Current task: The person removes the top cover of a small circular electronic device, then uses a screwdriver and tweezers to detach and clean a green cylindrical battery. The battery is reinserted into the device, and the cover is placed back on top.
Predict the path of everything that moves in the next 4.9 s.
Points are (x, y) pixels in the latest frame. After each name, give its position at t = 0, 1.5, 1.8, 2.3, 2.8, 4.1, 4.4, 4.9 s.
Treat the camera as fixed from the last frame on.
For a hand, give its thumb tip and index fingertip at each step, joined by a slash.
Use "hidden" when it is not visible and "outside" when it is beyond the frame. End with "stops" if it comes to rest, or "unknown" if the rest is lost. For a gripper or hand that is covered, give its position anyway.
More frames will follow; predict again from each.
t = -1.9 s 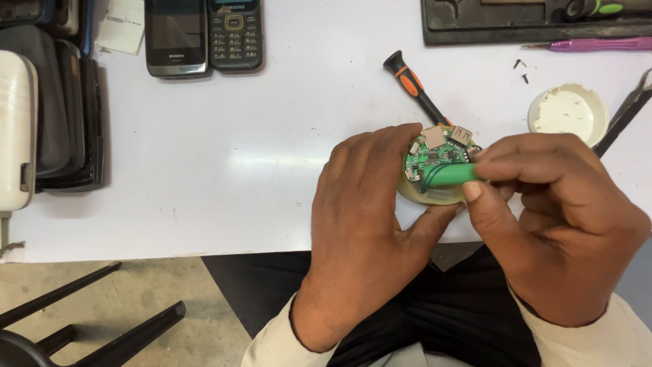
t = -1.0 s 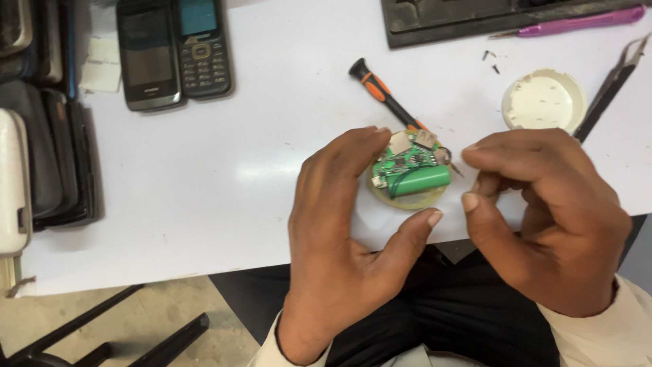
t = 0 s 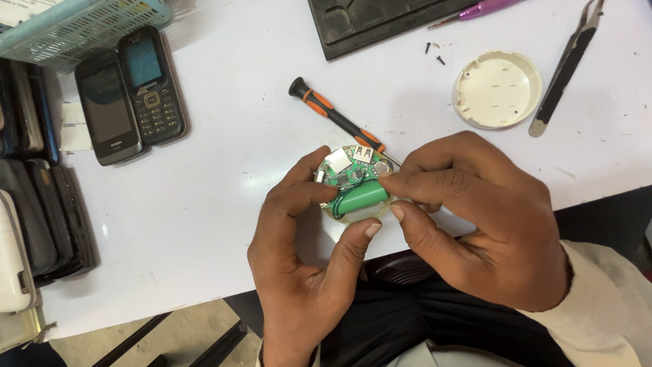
round electronic device with green circuit board and battery: (357, 183) (371, 174) (387, 172) (402, 163) (409, 163) (372, 179) (372, 178) (376, 175)
left hand: (376, 221)/(331, 190) (394, 218)/(334, 171) (405, 212)/(334, 157) (417, 204)/(339, 154) (415, 198)/(346, 154) (401, 212)/(340, 157) (401, 213)/(340, 152) (409, 212)/(343, 152)
right hand: (398, 209)/(389, 177) (421, 200)/(410, 161) (439, 189)/(432, 143) (442, 169)/(451, 109) (437, 162)/(448, 123) (384, 191)/(401, 148) (385, 193)/(402, 147) (389, 184)/(407, 144)

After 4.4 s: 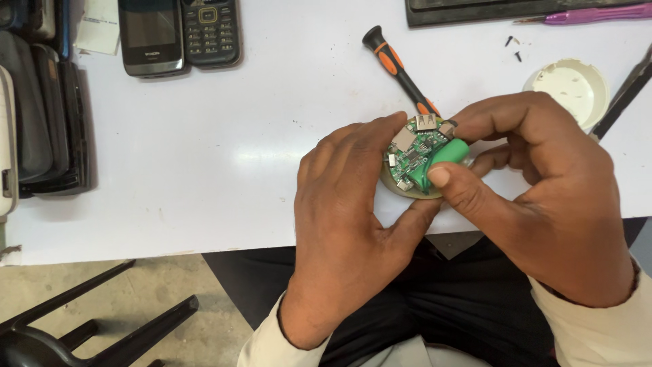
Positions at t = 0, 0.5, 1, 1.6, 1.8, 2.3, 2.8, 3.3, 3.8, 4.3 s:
round electronic device with green circuit board and battery: (424, 157) (429, 155) (451, 160) (466, 164) (466, 165) (447, 167) (433, 168) (430, 166) (427, 162) (405, 147)
left hand: (442, 198)/(402, 123) (449, 200)/(407, 122) (474, 205)/(406, 120) (470, 200)/(422, 136) (467, 199)/(424, 140) (468, 207)/(417, 134) (460, 208)/(405, 130) (459, 209)/(403, 134) (458, 207)/(404, 130) (412, 197)/(370, 103)
right hand: (436, 174)/(460, 133) (442, 165)/(469, 130) (491, 187)/(509, 122) (515, 193)/(525, 162) (518, 194)/(527, 166) (494, 190)/(506, 145) (462, 181)/(467, 132) (454, 177)/(461, 131) (458, 175)/(457, 131) (458, 191)/(453, 134)

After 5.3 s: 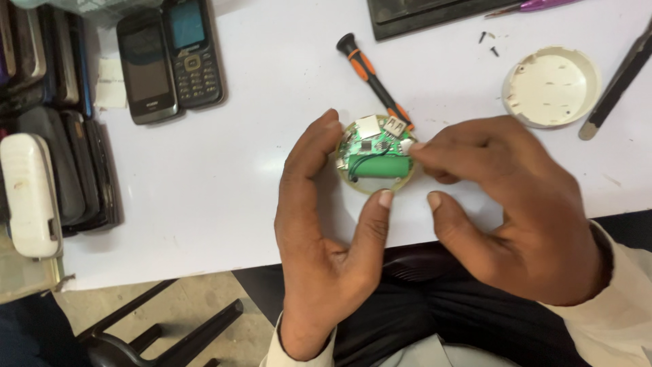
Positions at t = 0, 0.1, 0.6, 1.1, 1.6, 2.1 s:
round electronic device with green circuit board and battery: (376, 155) (380, 154) (394, 150) (380, 142) (373, 145) (376, 168)
left hand: (385, 194)/(337, 137) (387, 196)/(349, 150) (403, 191)/(373, 166) (366, 184)/(318, 140) (411, 187)/(310, 120) (401, 203)/(319, 117)
right hand: (436, 205)/(419, 153) (438, 200)/(423, 148) (446, 191)/(434, 147) (443, 207)/(444, 117) (441, 205)/(453, 114) (442, 186)/(429, 141)

